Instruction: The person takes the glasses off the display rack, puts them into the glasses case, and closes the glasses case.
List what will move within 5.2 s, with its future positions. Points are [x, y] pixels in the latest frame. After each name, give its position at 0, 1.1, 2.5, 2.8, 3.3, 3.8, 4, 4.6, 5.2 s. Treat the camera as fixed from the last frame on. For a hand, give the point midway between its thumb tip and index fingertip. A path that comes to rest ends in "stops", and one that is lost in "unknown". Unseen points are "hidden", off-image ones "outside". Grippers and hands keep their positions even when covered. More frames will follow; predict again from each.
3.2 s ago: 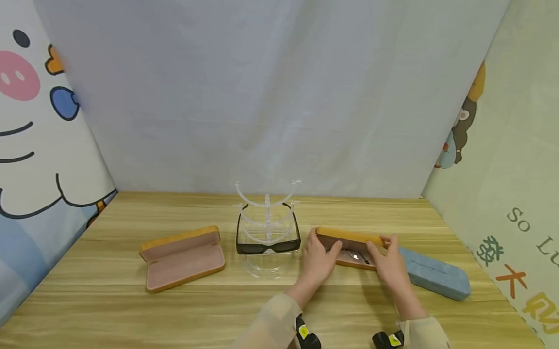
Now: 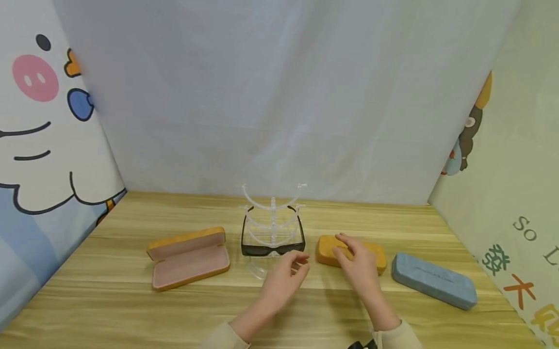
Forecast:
black sunglasses: [273, 249] [273, 249] [276, 243] [278, 239] [281, 232] [284, 225] [288, 226] [298, 230] [300, 234]
left hand: [305, 255] [250, 237] [246, 231] [247, 228] [245, 225] [241, 217] [240, 217] [241, 222] [245, 221]
right hand: [328, 239] [295, 236] [301, 232] [304, 229] [310, 223] [322, 220] [327, 219] [339, 219] [342, 221]

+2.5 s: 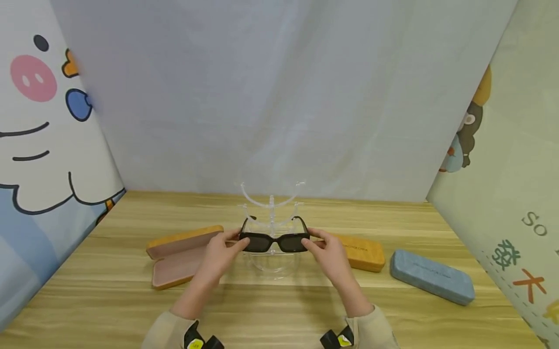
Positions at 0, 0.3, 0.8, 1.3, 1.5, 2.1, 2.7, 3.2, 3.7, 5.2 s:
black sunglasses: [274, 241] [276, 237] [279, 230] [283, 224] [286, 224] [296, 228] [298, 232] [297, 235] [292, 236] [287, 242]
left hand: [245, 229] [245, 227] [244, 224] [239, 216] [239, 215] [240, 220] [243, 219] [243, 214] [244, 212] [246, 227]
right hand: [299, 230] [302, 227] [308, 221] [320, 217] [325, 217] [336, 217] [339, 218] [336, 223] [334, 226] [326, 228]

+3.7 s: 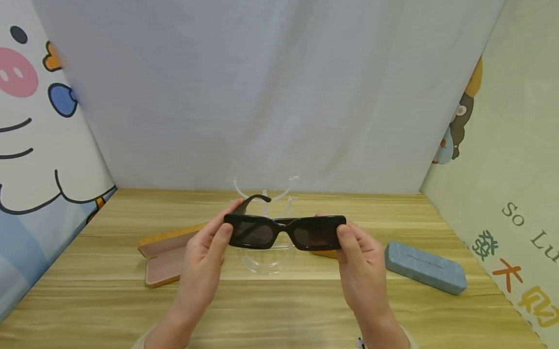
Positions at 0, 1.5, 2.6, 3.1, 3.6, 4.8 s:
black sunglasses: [284, 231] [278, 236] [253, 234] [227, 245] [206, 252] [183, 255]
left hand: [235, 208] [236, 224] [212, 226] [191, 239] [176, 249] [155, 254]
right hand: [325, 220] [318, 223] [289, 220] [262, 231] [242, 238] [217, 242]

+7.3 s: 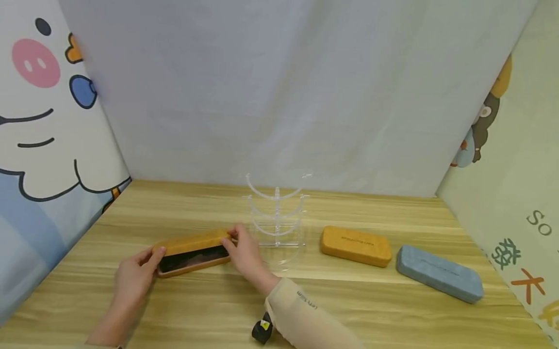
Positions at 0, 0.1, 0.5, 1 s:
left hand: [162, 241] [162, 243] [166, 247] [169, 253]

